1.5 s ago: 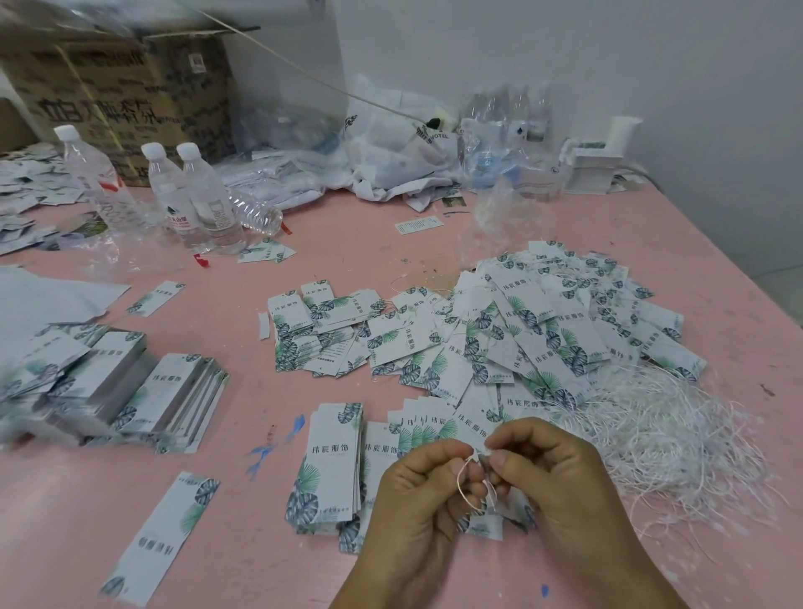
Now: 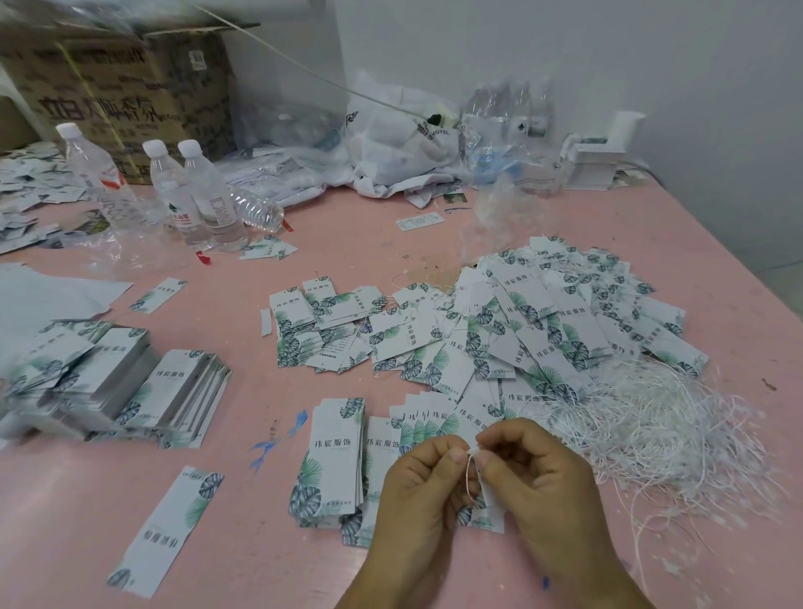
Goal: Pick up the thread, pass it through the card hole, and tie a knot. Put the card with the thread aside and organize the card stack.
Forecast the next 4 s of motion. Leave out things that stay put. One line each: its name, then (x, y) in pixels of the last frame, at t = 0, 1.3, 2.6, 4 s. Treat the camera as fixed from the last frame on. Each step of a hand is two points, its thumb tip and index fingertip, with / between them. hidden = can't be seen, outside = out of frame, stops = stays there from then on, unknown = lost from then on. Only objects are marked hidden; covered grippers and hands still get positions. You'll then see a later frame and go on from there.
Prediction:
leaf-print tag pair with string: (481, 496) (477, 482) (504, 442) (552, 288)
left hand: (478, 454)/(474, 462) (452, 443)/(448, 439) (468, 460)/(493, 437) (427, 453)/(433, 443)
right hand: (475, 458)/(475, 444) (478, 487)/(451, 427) (498, 427)/(484, 422) (445, 468)/(464, 405)

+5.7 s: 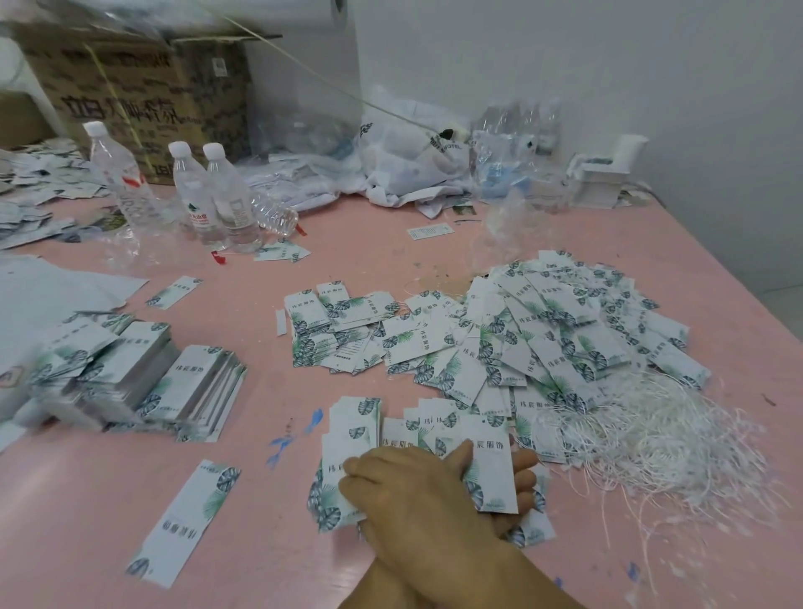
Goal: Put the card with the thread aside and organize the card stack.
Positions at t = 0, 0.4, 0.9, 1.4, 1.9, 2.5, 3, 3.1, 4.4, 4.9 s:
leaf-print tag pair: hidden hidden hidden (471, 469) (472, 477) (473, 523) (472, 524) (471, 524) (458, 501) (470, 507)
white thread: hidden hidden hidden (602, 516) (604, 522) (486, 448) (485, 454) (484, 454) (523, 443) (520, 450)

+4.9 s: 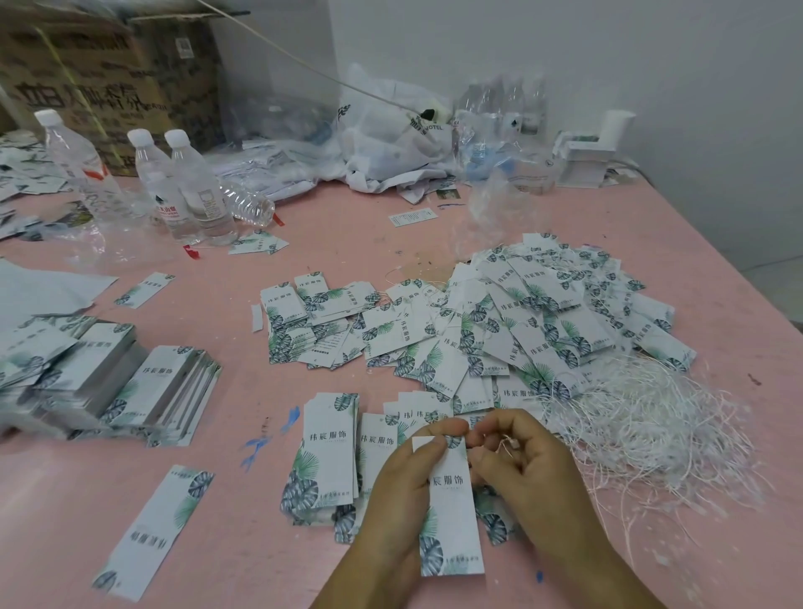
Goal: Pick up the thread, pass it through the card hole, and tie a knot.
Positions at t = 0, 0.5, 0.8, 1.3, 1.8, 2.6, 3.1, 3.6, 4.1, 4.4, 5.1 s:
leaf-print tag pair: (448, 505) (449, 506) (445, 499) (468, 492) (468, 495) (454, 500) (464, 496) (465, 512) (453, 506) (460, 512) (493, 526)
white thread: (499, 445) (474, 452) (493, 421) (476, 437) (480, 440) (476, 456) (472, 447) (463, 454) (459, 457) (462, 458) (467, 454)
left hand: (451, 444)/(472, 429) (451, 445)/(475, 432) (437, 446)/(468, 428) (469, 443)/(466, 414) (456, 447)/(462, 424) (475, 448)/(460, 430) (443, 437)/(436, 422) (466, 447)/(453, 429) (434, 441)/(453, 457) (439, 433)/(464, 454) (473, 465)/(480, 452)
right hand: (471, 454)/(470, 429) (463, 454)/(461, 455) (514, 413)/(507, 416) (468, 442)/(468, 444) (472, 444)/(474, 454) (466, 461)/(473, 479) (544, 408)/(537, 400) (464, 463)/(464, 461) (461, 467)/(468, 475) (469, 476)/(475, 476) (478, 479)/(485, 484)

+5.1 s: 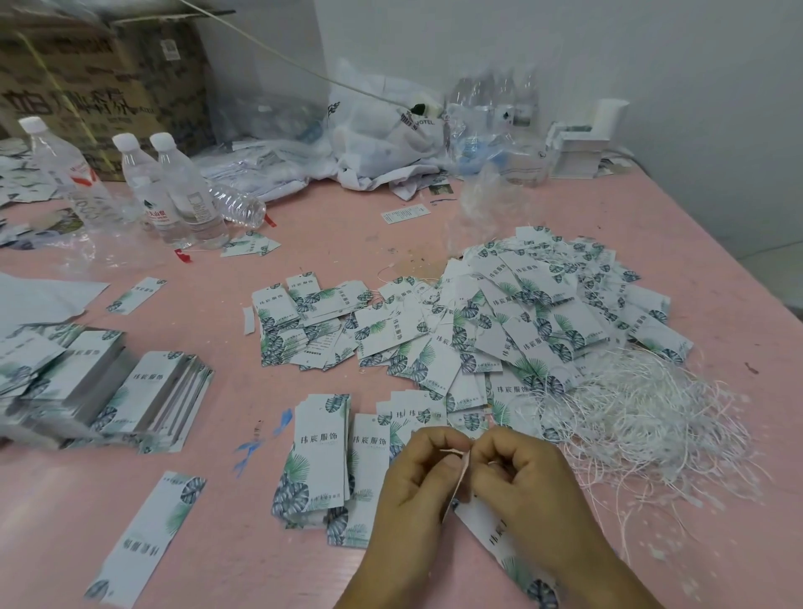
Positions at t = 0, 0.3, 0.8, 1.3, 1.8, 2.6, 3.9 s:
leaf-print tag pair: (484, 525) (492, 521) (483, 522) (476, 494) (466, 491) (470, 493) (470, 500)
white thread: (458, 453) (471, 454) (463, 449) (431, 443) (471, 448) (461, 446) (458, 453)
left hand: (464, 464)/(472, 450) (468, 467)/(477, 454) (447, 445)/(457, 455) (396, 421)/(418, 429) (408, 425)/(418, 428) (462, 458)/(458, 454) (460, 461)/(449, 471)
right hand: (468, 478)/(476, 483) (464, 466)/(475, 475) (462, 451)/(461, 457) (508, 437)/(495, 429) (532, 427)/(518, 409) (474, 454)/(468, 440) (455, 452)/(456, 438)

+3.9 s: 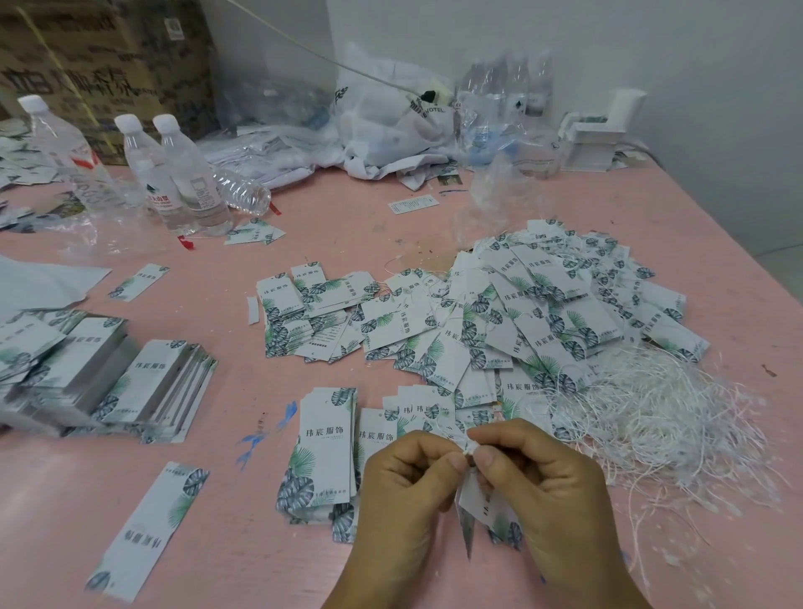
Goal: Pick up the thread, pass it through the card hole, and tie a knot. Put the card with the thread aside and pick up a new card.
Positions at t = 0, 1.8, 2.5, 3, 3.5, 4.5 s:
leaf-print tag pair: (483, 502) (461, 506) (482, 451) (512, 412) (516, 290) (492, 288)
white thread: (470, 453) (402, 439) hidden hidden hidden hidden
left hand: (472, 461)/(460, 470) (390, 422)/(392, 422) (477, 448)/(473, 448) (470, 464)/(484, 434) (466, 465)/(483, 456) (428, 457)/(430, 425)
right hand: (468, 453)/(470, 438) (458, 512)/(442, 487) (479, 450)/(456, 421) (507, 407)/(495, 403) (526, 282)/(538, 264) (472, 466)/(480, 444)

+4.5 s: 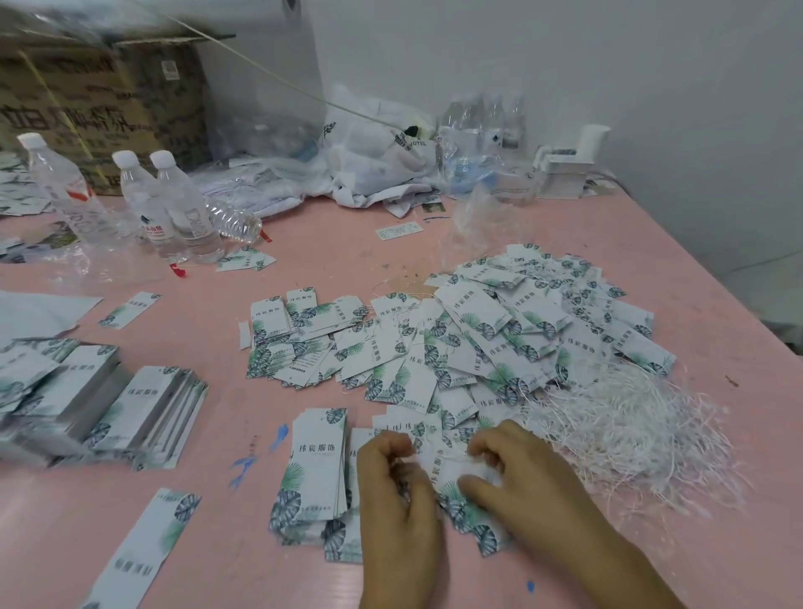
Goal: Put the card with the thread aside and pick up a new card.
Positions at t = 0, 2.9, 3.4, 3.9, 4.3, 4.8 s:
leaf-print tag pair: (462, 483) hidden hidden (422, 486) (427, 491) (443, 539)
white thread: hidden hidden hidden (533, 409) (520, 424) (471, 464)

